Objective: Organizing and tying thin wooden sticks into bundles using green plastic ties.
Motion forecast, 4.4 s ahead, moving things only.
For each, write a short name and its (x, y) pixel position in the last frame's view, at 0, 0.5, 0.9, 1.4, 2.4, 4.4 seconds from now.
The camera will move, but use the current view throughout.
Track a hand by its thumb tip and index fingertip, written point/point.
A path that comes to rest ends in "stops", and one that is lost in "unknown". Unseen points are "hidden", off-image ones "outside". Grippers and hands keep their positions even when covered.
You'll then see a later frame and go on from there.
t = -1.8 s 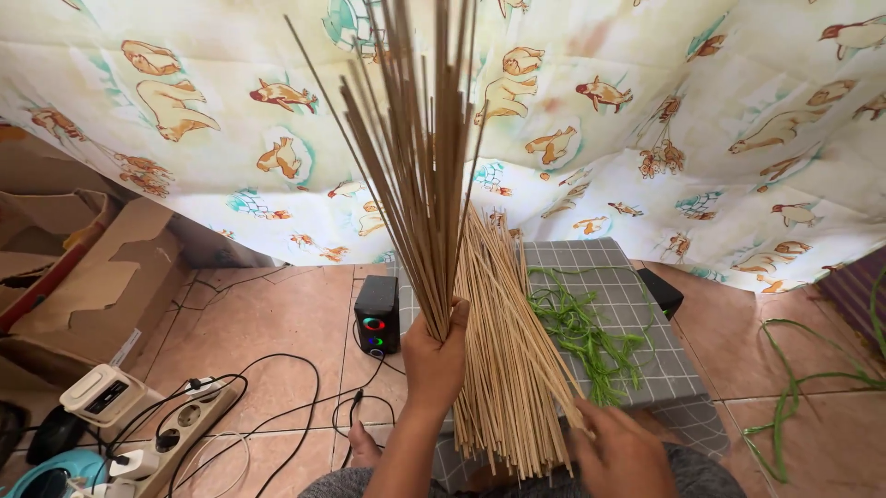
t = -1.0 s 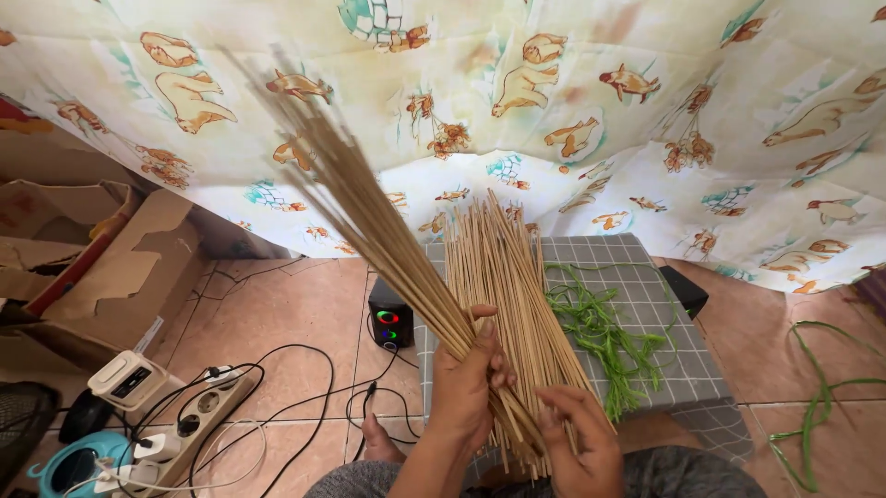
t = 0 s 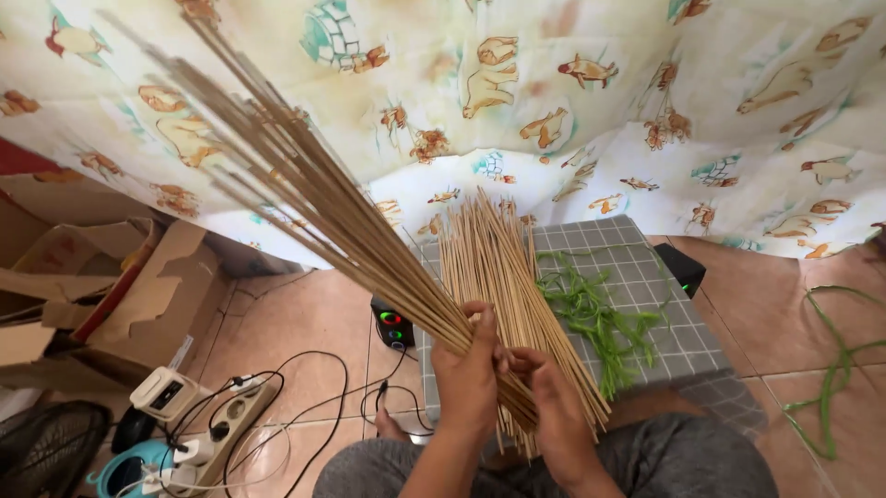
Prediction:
bundle of wooden sticks: (357, 246) (397, 194) (338, 187) (376, 169) (538, 167) (437, 184)
green plastic tie: hidden hidden hidden hidden (593, 273) (540, 355)
left hand: (490, 317)/(487, 308) (532, 340)/(527, 330) (491, 290)/(493, 284) (456, 278)/(455, 276) (536, 313)/(533, 291) (501, 304)/(505, 299)
right hand: (542, 371)/(509, 357) (491, 427)/(486, 409) (520, 391)/(539, 336) (653, 353)/(660, 326) (624, 286)/(605, 270) (647, 369)/(657, 326)

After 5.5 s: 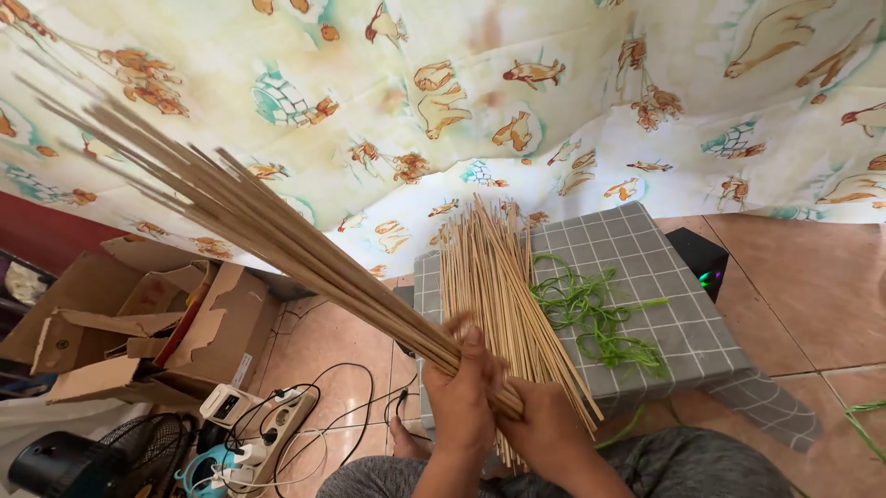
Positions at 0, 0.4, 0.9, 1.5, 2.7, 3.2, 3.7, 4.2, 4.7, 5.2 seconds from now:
bundle of wooden sticks: (305, 256) (352, 348) (313, 395) (406, 446) (279, 401) (310, 430) (316, 454) (327, 433) (308, 440) (329, 440)
green plastic tie: (623, 429) (524, 333) (540, 304) (484, 369) (519, 375) (534, 402) (537, 411) (550, 428) (539, 464) (541, 459)
left hand: (475, 335)/(475, 331) (526, 405)/(519, 373) (468, 391)/(462, 385) (507, 402)/(530, 399) (460, 383)/(454, 387) (483, 417)/(479, 412) (502, 450)/(481, 433) (487, 435)/(478, 433) (503, 444)/(488, 443) (498, 440)/(489, 429)
right hand: (503, 417)/(502, 408) (544, 411)/(546, 401) (587, 361)/(574, 313) (539, 381)/(523, 365) (535, 471)/(530, 456) (539, 484)/(524, 461) (528, 439)/(516, 434) (506, 379)/(507, 376) (525, 407)/(515, 392) (521, 426)/(511, 408)

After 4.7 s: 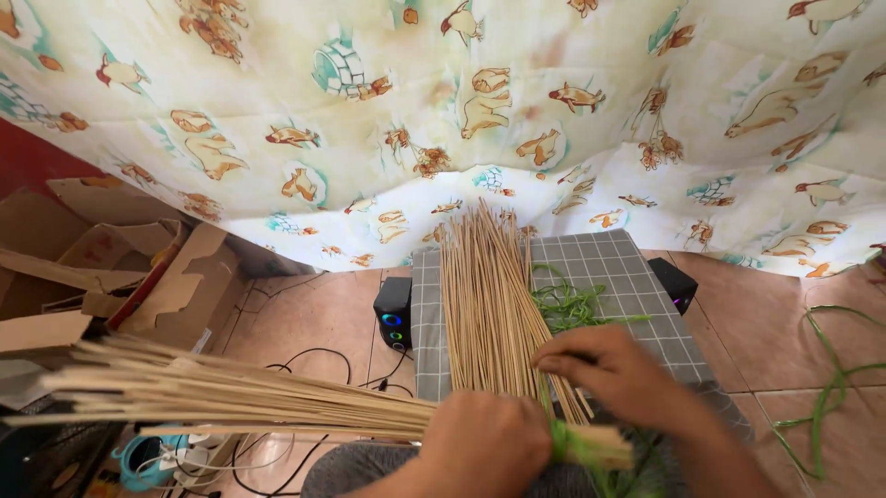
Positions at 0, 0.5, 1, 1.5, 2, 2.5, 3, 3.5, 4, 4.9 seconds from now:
bundle of wooden sticks: (325, 405) (346, 408) (314, 379) (301, 431) (512, 388) (516, 421) (498, 407) (490, 439) (511, 442) (505, 436)
green plastic tie: (559, 439) (556, 436) (532, 434) (479, 381) (491, 389) (530, 378) (512, 338) (506, 322) (539, 343) (536, 356)
left hand: (522, 421)/(506, 420) (516, 417)/(506, 408) (496, 414)/(480, 414) (454, 392)/(445, 390) (514, 394)/(492, 407) (523, 345)/(551, 363) (491, 318)/(503, 327) (505, 333)/(508, 340) (547, 349)/(555, 331) (525, 333)/(526, 355)
right hand: (552, 386)/(539, 373) (539, 406)/(527, 389) (561, 370)/(558, 364) (519, 454)/(525, 448) (523, 406)/(517, 411) (547, 383)/(561, 399) (545, 341)/(528, 330) (510, 352)/(510, 331) (538, 365)/(536, 343) (542, 363)/(533, 353)

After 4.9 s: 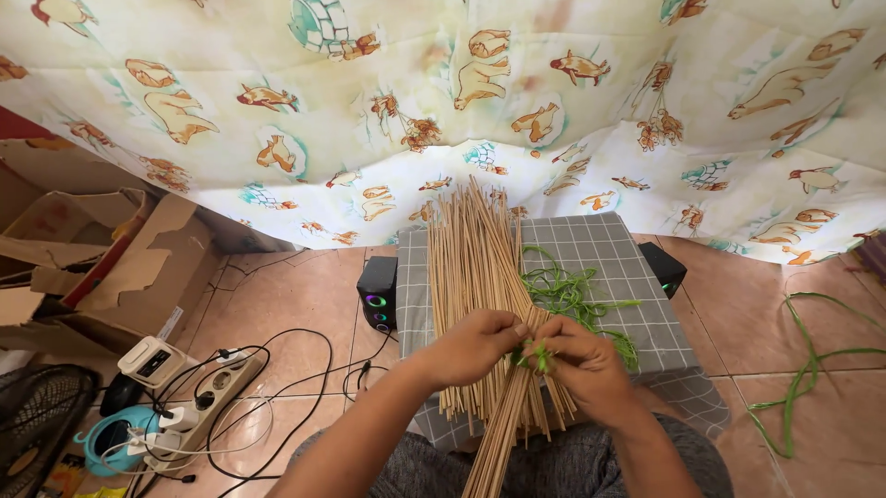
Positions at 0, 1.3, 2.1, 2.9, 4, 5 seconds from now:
bundle of wooden sticks: (498, 443) (487, 443) (488, 445) (495, 447) (617, 269) (620, 276)
green plastic tie: (533, 356) (531, 342) (522, 350) (520, 364) (642, 344) (643, 351)
left hand: (521, 331)/(522, 354) (525, 349)/(522, 346) (524, 345)/(525, 356) (503, 332)/(514, 301) (459, 461)/(463, 458) (483, 432)/(477, 421)
right hand: (539, 362)/(529, 352) (541, 360)/(559, 303) (542, 360)/(542, 350) (527, 389)/(507, 364) (633, 343)/(645, 315) (619, 372)/(616, 366)

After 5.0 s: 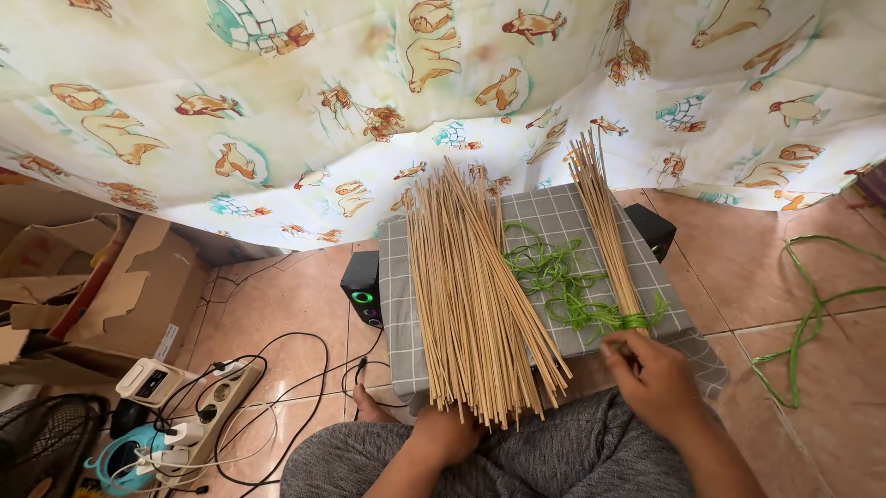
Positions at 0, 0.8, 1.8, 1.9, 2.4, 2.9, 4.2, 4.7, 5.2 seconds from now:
pile of loose wooden sticks: (471, 297) (443, 300) (451, 286) (457, 287) (456, 291) (458, 293) (475, 289) stops
bundle of wooden sticks: hidden hidden hidden hidden hidden hidden hidden (436, 280) (417, 291)
left hand: (482, 418)/(476, 407) (501, 476)/(500, 447) (464, 391)/(464, 392) (430, 334)/(422, 327) (448, 324)/(428, 320) (445, 328)/(434, 318) (446, 321)/(438, 315) (436, 322)/(425, 310) (425, 328)/(424, 307)
right hand: (610, 351)/(607, 343) (512, 367)/(532, 336) (507, 357)/(542, 322) (503, 359)/(547, 318) (511, 362)/(530, 332) (511, 360)/(526, 332) (518, 366)/(526, 334) (556, 342)/(540, 327) (548, 341)/(540, 323)

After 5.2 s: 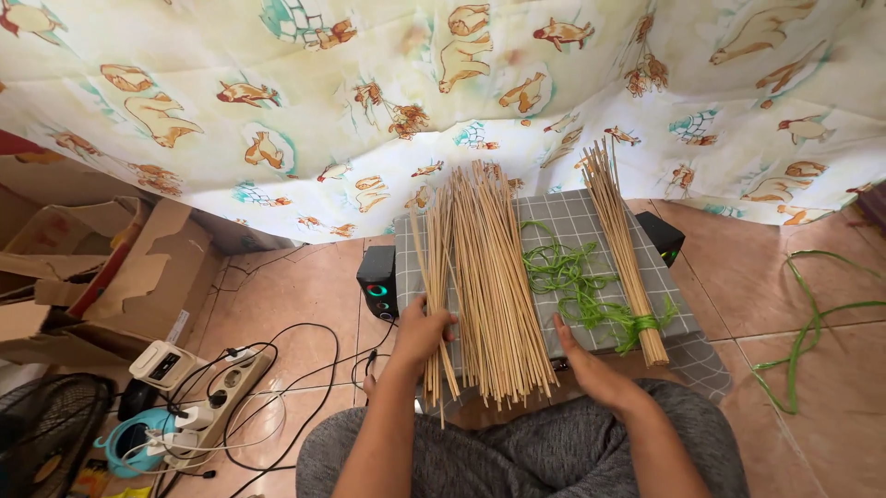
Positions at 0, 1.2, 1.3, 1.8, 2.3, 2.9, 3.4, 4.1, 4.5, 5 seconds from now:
bundle of wooden sticks: (436, 284) (444, 281) (441, 281) (448, 282) (433, 280) (437, 280) (435, 267) (565, 209) (572, 143) (479, 141)
left hand: (443, 319)/(441, 299) (450, 316)/(437, 293) (447, 315)/(436, 294) (458, 319)/(439, 293) (442, 311)/(441, 295) (451, 312)/(442, 297) (445, 307)/(446, 285) (497, 350)/(500, 306) (478, 315)/(477, 291) (445, 282)/(440, 265)
right hand: (565, 332)/(553, 318) (571, 329)/(552, 318) (570, 329)/(552, 318) (566, 332)/(553, 321) (561, 333)/(552, 320) (556, 339)/(553, 318) (564, 335)/(558, 316) (483, 291)/(510, 217) (451, 271)/(466, 206) (527, 334)/(534, 318)

